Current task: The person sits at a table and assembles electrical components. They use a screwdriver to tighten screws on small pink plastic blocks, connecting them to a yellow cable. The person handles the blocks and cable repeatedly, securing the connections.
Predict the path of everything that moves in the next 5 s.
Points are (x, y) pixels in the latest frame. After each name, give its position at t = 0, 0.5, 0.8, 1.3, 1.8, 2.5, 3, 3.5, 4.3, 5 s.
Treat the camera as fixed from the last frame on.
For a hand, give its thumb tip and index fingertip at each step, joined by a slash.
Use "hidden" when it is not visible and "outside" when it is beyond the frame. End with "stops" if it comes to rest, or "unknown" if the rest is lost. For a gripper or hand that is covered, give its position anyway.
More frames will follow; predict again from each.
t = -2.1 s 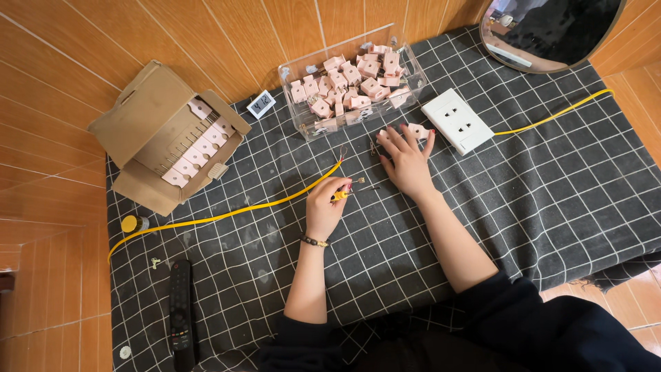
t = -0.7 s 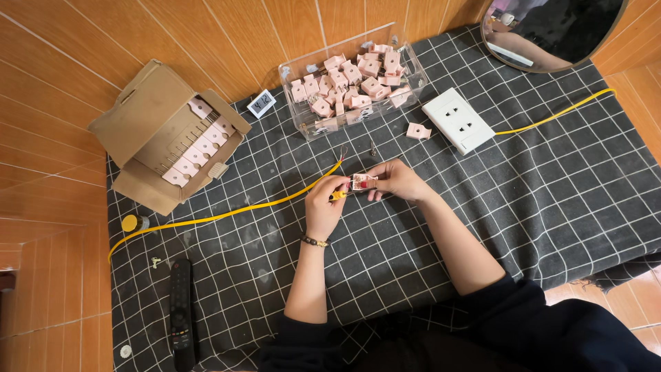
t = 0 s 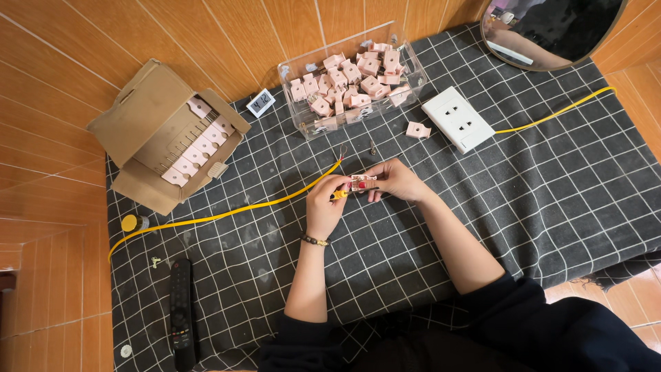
yellow and blue screwdriver: (341, 194) (340, 194) (342, 195) (335, 184) (341, 182) (347, 175) (342, 177) (344, 174) (348, 175) (341, 174)
pink plug base half: (362, 183) (364, 182) (365, 182) (370, 168) (385, 147) stops
metal plug prong: (349, 180) (349, 180) (349, 179) (352, 165) (374, 140) (374, 141) (372, 143) (372, 143) (373, 143) (378, 138)
left hand: (349, 181)/(352, 175) (347, 178)/(351, 174) (346, 179)/(351, 175) (348, 176)/(335, 160) (349, 177)/(347, 164) (342, 174)/(342, 169) (332, 176)/(330, 165) (341, 180)/(345, 171) (344, 182)/(349, 174) (335, 179)/(340, 173)
right hand: (355, 187)/(353, 182) (354, 187)/(353, 182) (354, 185)/(352, 179) (360, 165)/(357, 159) (375, 142)/(375, 134) (375, 148)/(378, 138) (375, 153)/(377, 143) (375, 152)/(377, 144) (378, 152)/(379, 146) (380, 145)/(374, 148)

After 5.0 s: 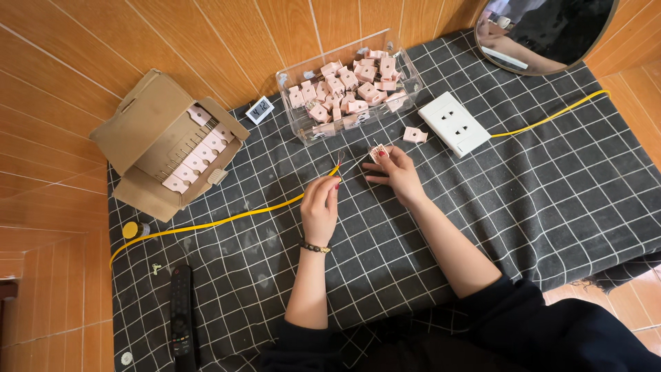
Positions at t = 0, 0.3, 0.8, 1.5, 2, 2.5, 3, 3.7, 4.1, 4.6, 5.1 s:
yellow and blue screwdriver: (340, 179) (328, 180) (329, 203) (328, 208) (321, 210) (332, 210) (335, 212) (327, 182) (336, 188) stops
pink plug base half: (380, 153) (379, 155) (365, 171) (364, 171) (363, 174) (363, 183) (361, 188) (376, 158) (382, 153) stops
metal plug prong: (376, 143) (372, 145) (357, 158) (355, 159) (353, 164) hidden hidden hidden hidden hidden hidden
metal plug prong: hidden (361, 156) (347, 180) (346, 180) (346, 179) (348, 187) (347, 189) hidden hidden hidden hidden
left hand: (334, 184)/(339, 178) (331, 178)/(328, 170) (341, 179)/(342, 167) (340, 180)/(344, 172) (335, 178)/(338, 174) (341, 180)/(346, 178) (343, 180)/(349, 178) (334, 178)/(327, 166) (345, 184)/(341, 171) (345, 184)/(342, 176) (337, 179)/(341, 181)
right hand: (378, 149)/(373, 152) (378, 149)/(370, 152) (363, 164)/(352, 168) (361, 164)/(351, 169) (356, 171)/(350, 169) (351, 182)/(348, 178) (348, 191)/(345, 183) (367, 154)/(368, 150) (373, 147)/(377, 144) (369, 153)/(374, 147) (368, 154)/(373, 146)

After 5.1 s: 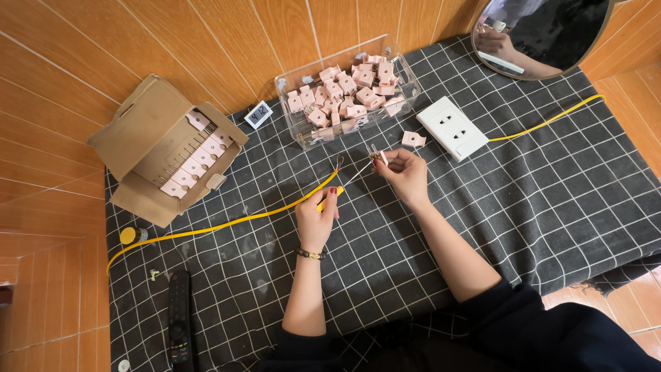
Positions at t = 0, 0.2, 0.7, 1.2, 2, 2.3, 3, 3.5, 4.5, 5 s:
pink plug base half: (380, 158) (380, 158) (364, 171) (383, 157) (381, 159) (380, 159) (378, 161) (379, 158) (398, 149) (386, 156)
pink plug cover half: (413, 139) (413, 139) (413, 139) (413, 139) (413, 139) (413, 139) (413, 139) (413, 139) (406, 143) (390, 161)
right hand: (368, 159)/(373, 150) (367, 158)/(373, 149) (356, 175)/(359, 166) (372, 155)/(377, 149) (366, 158)/(373, 149) (365, 159)/(372, 151) (366, 162)/(372, 154) (368, 161)/(373, 154) (395, 153)/(399, 148) (380, 161)/(384, 154)

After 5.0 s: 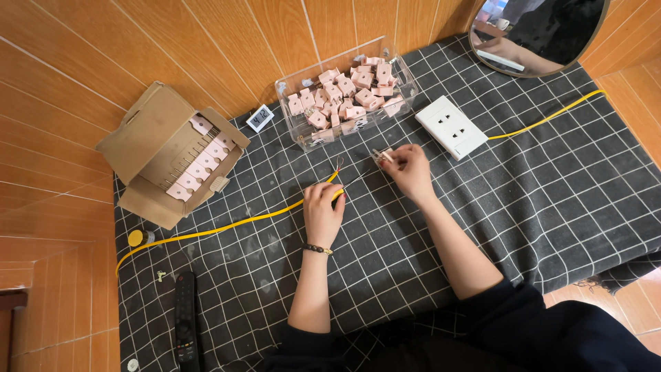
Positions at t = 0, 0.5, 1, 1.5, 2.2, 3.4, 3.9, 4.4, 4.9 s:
yellow and blue screwdriver: (340, 192) (339, 193) (339, 193) (339, 193) hidden (314, 189) (344, 219) stops
pink plug base half: (386, 157) (352, 182) (358, 180) (361, 174) (353, 183) (403, 137) (456, 116) (413, 131) (367, 162)
pink plug cover half: (390, 162) (349, 185) (347, 184) (343, 182) (349, 185) (403, 136) (455, 115) (412, 131) (365, 161)
left hand: (343, 194)/(342, 186) (357, 197)/(342, 178) (350, 196)/(339, 171) (347, 196)/(334, 173) (351, 197)/(344, 175) (312, 197)/(310, 185) (341, 227)/(344, 217) (382, 175)/(380, 168) (355, 183)/(355, 180)
right hand: (380, 162)/(384, 155) (348, 185)/(349, 178) (352, 178)/(349, 177) (355, 172)/(353, 170) (356, 172)/(345, 172) (401, 136)/(397, 139) (449, 115)/(448, 112) (406, 131)/(406, 127) (362, 172)/(363, 160)

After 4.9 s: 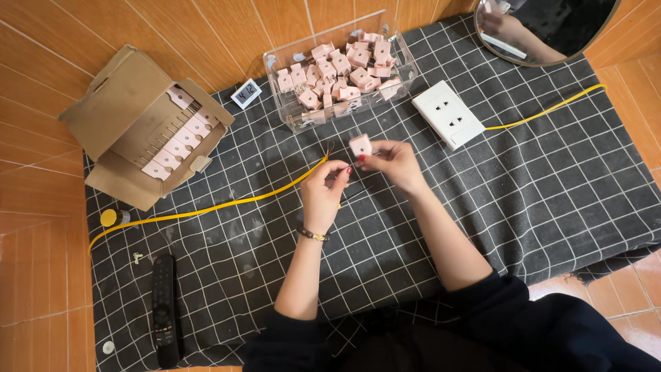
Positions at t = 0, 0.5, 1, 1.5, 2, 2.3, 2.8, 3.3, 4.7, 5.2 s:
yellow and blue screwdriver: (342, 204) (342, 204) (342, 204) (329, 175) (337, 177) (335, 176) (337, 170) stops
pink plug base half: (360, 147) (341, 166) (355, 151) (402, 119) (376, 134) stops
pink plug cover half: (359, 146) (339, 165) (354, 151) (401, 118) (373, 133) stops
left hand: (347, 168)/(348, 165) (340, 167)/(337, 164) (339, 174)/(327, 152) (322, 163)/(323, 159) (339, 180)/(335, 169) (339, 178)/(333, 169) (337, 168)/(335, 162) (336, 170)/(328, 155) (336, 171)/(342, 163) (337, 173)/(327, 157)
right hand: (355, 157)/(357, 144) (333, 179)/(336, 162) (353, 161)/(350, 152) (395, 116)/(394, 114) (368, 140)/(369, 129) (366, 141)/(368, 128) (364, 142)/(373, 127) (366, 142)/(376, 128) stops

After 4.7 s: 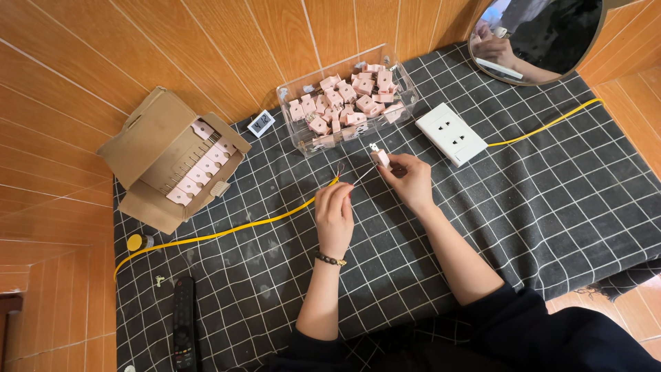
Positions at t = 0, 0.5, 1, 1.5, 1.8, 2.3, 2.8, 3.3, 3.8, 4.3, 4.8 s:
yellow and blue screwdriver: (352, 186) (350, 190) (350, 190) (351, 191) (356, 187) (354, 188) (352, 190) (360, 196) (353, 193) (339, 202) (343, 197)
pink plug base half: (382, 157) (384, 156) (383, 157) (385, 156) (388, 156) (387, 155) (388, 154) (387, 157) (395, 147) (327, 190) (190, 154)
pink plug cover half: (378, 158) (380, 157) (379, 158) (380, 157) (384, 157) (383, 156) (384, 156) (384, 158) (392, 148) (325, 191) (190, 154)
left hand: (348, 192)/(353, 184) (349, 193)/(339, 178) (341, 194)/(333, 179) (342, 192)/(335, 178) (354, 195)/(362, 189) (352, 194)/(359, 191) (352, 194)/(351, 181) (361, 197)/(370, 190) (355, 193)/(354, 182) (334, 194)/(326, 191) (204, 135)/(195, 148)
right hand: (376, 167)/(384, 154) (378, 166)/(386, 153) (376, 166)/(385, 154) (376, 165)/(385, 153) (379, 164)/(388, 152) (382, 165)/(389, 152) (381, 163)/(389, 149) (380, 164)/(384, 152) (389, 156)/(397, 145) (344, 205)/(341, 181) (351, 197)/(344, 187)

